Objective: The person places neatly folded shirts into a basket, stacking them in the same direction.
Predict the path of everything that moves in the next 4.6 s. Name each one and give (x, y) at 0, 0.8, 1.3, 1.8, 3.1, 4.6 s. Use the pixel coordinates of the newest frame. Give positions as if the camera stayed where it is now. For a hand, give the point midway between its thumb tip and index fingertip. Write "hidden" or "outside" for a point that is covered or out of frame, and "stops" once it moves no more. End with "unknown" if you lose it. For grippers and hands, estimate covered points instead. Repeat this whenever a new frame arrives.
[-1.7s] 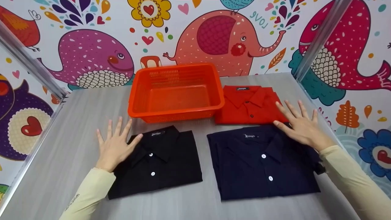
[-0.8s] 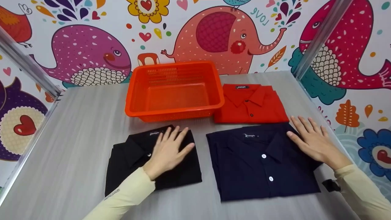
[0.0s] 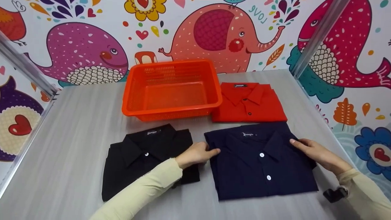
folded navy blue shirt: (261, 160) (260, 160) (246, 158) (230, 148) (187, 104) (174, 78)
left hand: (213, 157) (213, 152) (200, 146) (183, 138) (137, 99) (130, 66)
right hand: (294, 145) (287, 149) (278, 148) (263, 142) (220, 89) (202, 63)

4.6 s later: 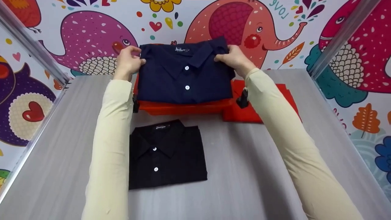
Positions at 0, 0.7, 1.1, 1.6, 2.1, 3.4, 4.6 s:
folded navy blue shirt: (186, 73) (191, 88) stops
folded black shirt: (158, 156) (158, 156) (158, 156) (158, 156) (158, 156) (158, 156) (168, 165)
left hand: (142, 58) (135, 60) (126, 71) (115, 98) (111, 127) (123, 151) (135, 156)
right hand: (216, 58) (225, 64) (234, 70) (241, 85) (237, 105) (207, 150) (202, 162)

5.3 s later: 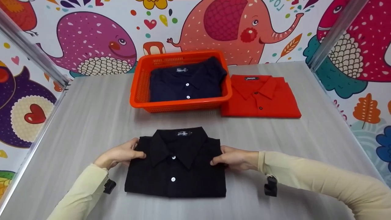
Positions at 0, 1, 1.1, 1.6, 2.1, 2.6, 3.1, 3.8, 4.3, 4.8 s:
folded black shirt: (175, 164) (195, 154) (195, 153) (198, 145) (199, 134) (199, 119) (195, 100) (183, 81) (177, 74) (180, 86)
left hand: (141, 150) (155, 145) (156, 143) (159, 140) (159, 129) (159, 114) (154, 96) (143, 76) (138, 71) (130, 70)
right hand: (209, 164) (230, 149) (231, 149) (236, 142) (240, 130) (240, 113) (235, 93) (223, 70) (217, 61) (222, 62)

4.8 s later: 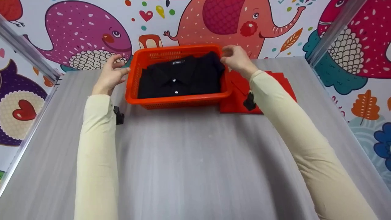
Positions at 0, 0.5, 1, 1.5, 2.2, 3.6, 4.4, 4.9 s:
left hand: (126, 65) (118, 77) (120, 85) (120, 105) (138, 116) (191, 122) (219, 111) (221, 110)
right hand: (222, 57) (239, 69) (253, 77) (260, 90) (278, 101) (299, 91) (291, 90) (293, 93)

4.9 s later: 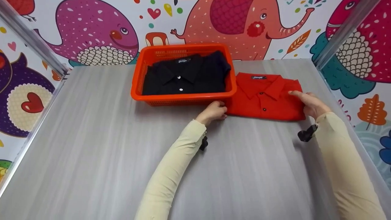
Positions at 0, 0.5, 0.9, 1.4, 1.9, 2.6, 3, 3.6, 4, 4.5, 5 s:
folded red shirt: (264, 97) (264, 107) (265, 112) (268, 119) (265, 126) (243, 140) (233, 146) (222, 143) (219, 130) (217, 115) (209, 93)
left hand: (225, 110) (229, 111) (231, 115) (237, 114) (229, 118) (212, 125) (204, 130) (189, 126) (185, 116) (183, 106) (172, 86)

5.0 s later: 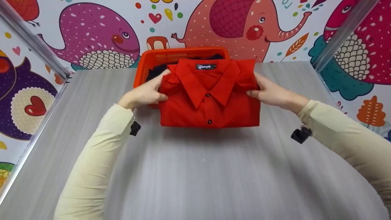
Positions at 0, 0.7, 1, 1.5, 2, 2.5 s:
folded red shirt: (209, 95) (192, 72) (187, 65) (184, 66) (182, 80) (182, 80)
left hand: (173, 89) (154, 63) (149, 57) (144, 56) (137, 67) (138, 73)
right hand: (243, 90) (226, 60) (222, 54) (217, 54) (222, 54) (235, 58)

